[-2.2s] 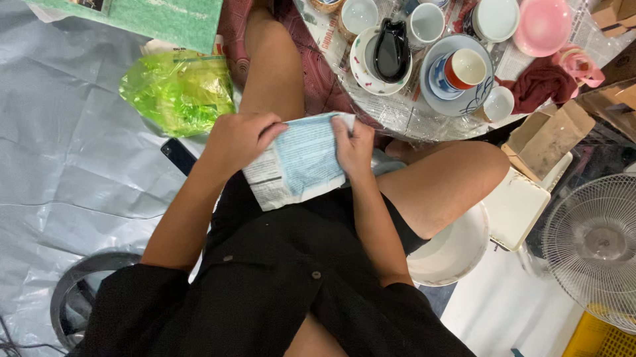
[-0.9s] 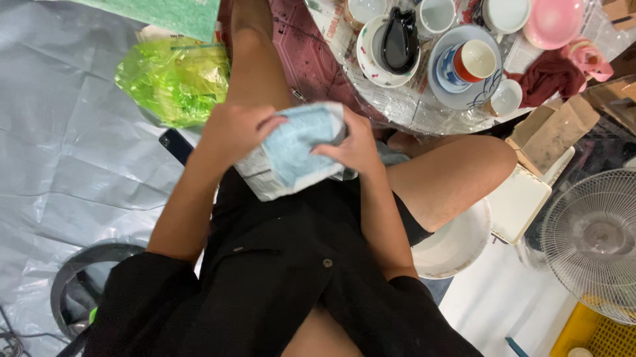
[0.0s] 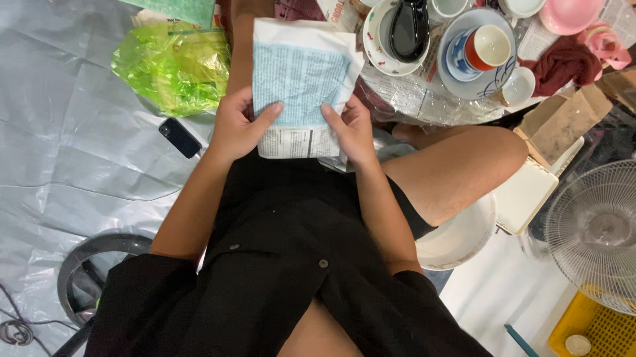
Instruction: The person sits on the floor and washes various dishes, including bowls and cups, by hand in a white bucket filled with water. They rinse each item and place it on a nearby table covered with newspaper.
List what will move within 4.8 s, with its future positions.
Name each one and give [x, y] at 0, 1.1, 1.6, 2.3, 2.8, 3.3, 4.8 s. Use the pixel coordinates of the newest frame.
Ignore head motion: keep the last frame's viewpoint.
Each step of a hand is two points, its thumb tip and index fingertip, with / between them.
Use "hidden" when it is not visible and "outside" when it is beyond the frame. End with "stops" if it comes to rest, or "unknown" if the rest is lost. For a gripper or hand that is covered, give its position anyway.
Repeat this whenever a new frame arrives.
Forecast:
newspaper sheet with blue panel: [301, 89] [301, 127] [296, 144] [305, 108] [307, 113] [308, 133] [295, 143]
left hand: [278, 108]/[278, 99] [257, 117]/[262, 102] [268, 123]/[267, 114] [284, 112]/[272, 112] [291, 125]/[292, 109] [275, 121]/[289, 129] [291, 137]/[293, 122]
right hand: [322, 107]/[323, 91] [324, 122]/[332, 90] [330, 129]/[333, 129] [366, 121]/[350, 91] [321, 120]/[319, 108] [325, 123]/[325, 129] [305, 142]/[304, 131]

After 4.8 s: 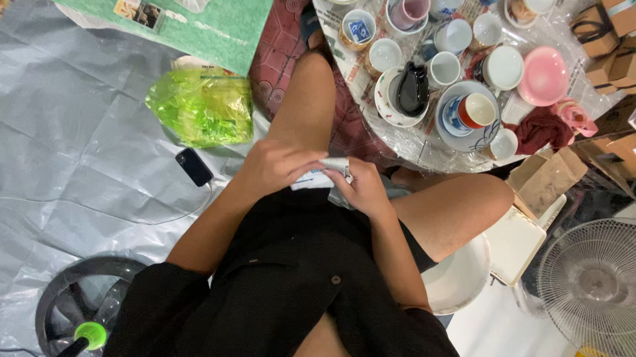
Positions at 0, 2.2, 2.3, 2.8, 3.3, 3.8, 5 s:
small white saucer: hidden outside outside outside outside outside [468, 255]
right hand: [327, 173]/[326, 164] [321, 171]/[320, 156] [331, 168]/[330, 154] [356, 173]/[354, 158] [350, 177]/[349, 158] [352, 176]/[350, 159] [467, 256]/[469, 260]

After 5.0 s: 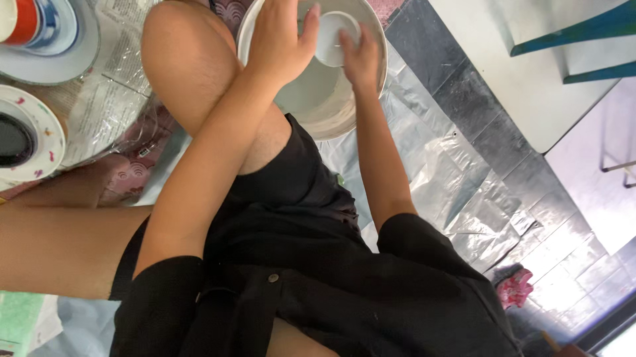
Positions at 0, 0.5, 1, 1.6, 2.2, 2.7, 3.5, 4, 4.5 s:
small white saucer: [335, 40] [318, 61] [335, 43] [345, 50] [344, 60] [349, 63] [325, 27] [318, 54] [342, 38]
left hand: [318, 8]/outside [318, 20]/outside [321, 41]/[317, 5] [337, 62]/[328, 37] [342, 55]/[336, 30] [331, 68]/[335, 32] [311, 42]/[312, 17] [309, 40]/[308, 17] [334, 46]/[321, 23]
right hand: [343, 31]/[353, 21] [321, 54]/[329, 49] [344, 36]/[341, 37] [348, 46]/[348, 42] [353, 46]/[346, 48] [350, 61]/[353, 50] [326, 31]/[326, 27] [321, 48]/[318, 43] [351, 37]/[350, 28]

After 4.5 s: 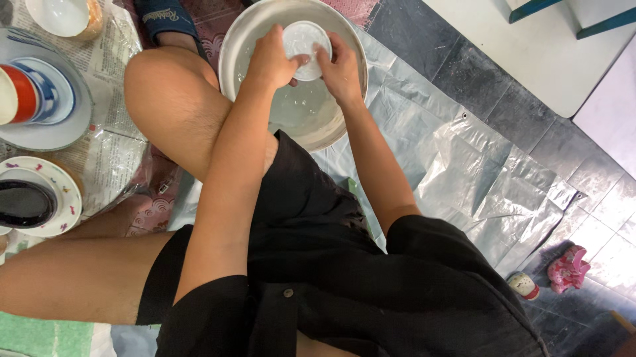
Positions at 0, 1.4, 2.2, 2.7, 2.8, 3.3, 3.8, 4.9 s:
small white saucer: [305, 50] [311, 46] [292, 81] [293, 60] [295, 63] [297, 72] [299, 62] [304, 40]
left hand: [302, 58]/[285, 40] [285, 64]/[286, 33] [283, 46]/[276, 32] [275, 21]/[267, 17] [276, 22]/[268, 17] [278, 27]/[270, 18] [279, 33]/[268, 18] [301, 35]/[287, 15]
right hand: [316, 46]/[314, 37] [321, 48]/[314, 33] [289, 61]/[285, 58] [286, 55]/[289, 42] [287, 60]/[292, 46] [297, 62]/[300, 60] [298, 54]/[301, 52] [313, 32]/[311, 26]

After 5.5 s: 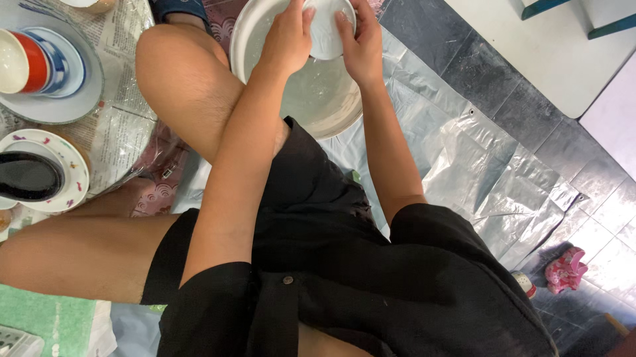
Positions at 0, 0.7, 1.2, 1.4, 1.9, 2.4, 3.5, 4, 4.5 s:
small white saucer: [328, 27] [308, 36] [305, 62] [308, 48] [323, 39] [323, 34] [305, 52] [322, 40] [324, 43]
left hand: [312, 11]/outside [302, 38]/[293, 13] [296, 44]/[290, 20] [299, 39]/[283, 17] [315, 48]/[305, 14] [310, 37]/[304, 10] [295, 42]/[281, 17] [312, 30]/[303, 23] [314, 36]/[306, 21]
right hand: [337, 12]/outside [310, 40]/[306, 33] [308, 51]/[307, 42] [315, 43]/[313, 34] [335, 34]/[330, 18] [332, 33]/[328, 14] [306, 46]/[305, 44] [331, 32]/[328, 26] [334, 31]/[329, 21]

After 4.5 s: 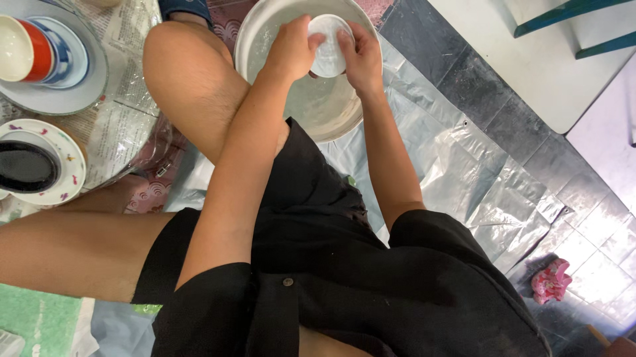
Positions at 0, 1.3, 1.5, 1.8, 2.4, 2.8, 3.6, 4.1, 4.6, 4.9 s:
small white saucer: [328, 46] [308, 57] [312, 45] [326, 48] [332, 47] [328, 53] [308, 44] [305, 58] [326, 51] [328, 55]
left hand: [318, 38]/[311, 24] [302, 46]/[287, 24] [303, 45]/[284, 20] [319, 54]/[303, 39] [322, 65]/[316, 22] [316, 47]/[316, 27] [302, 60]/[292, 25] [302, 41]/[289, 26] [325, 57]/[310, 32] [323, 60]/[312, 27]
right hand: [339, 34]/[334, 24] [304, 47]/[304, 46] [321, 40]/[319, 34] [335, 36]/[330, 33] [336, 54]/[334, 40] [340, 43]/[334, 48] [317, 49]/[315, 39] [310, 52]/[307, 55] [339, 41]/[333, 34] [334, 49]/[331, 37]

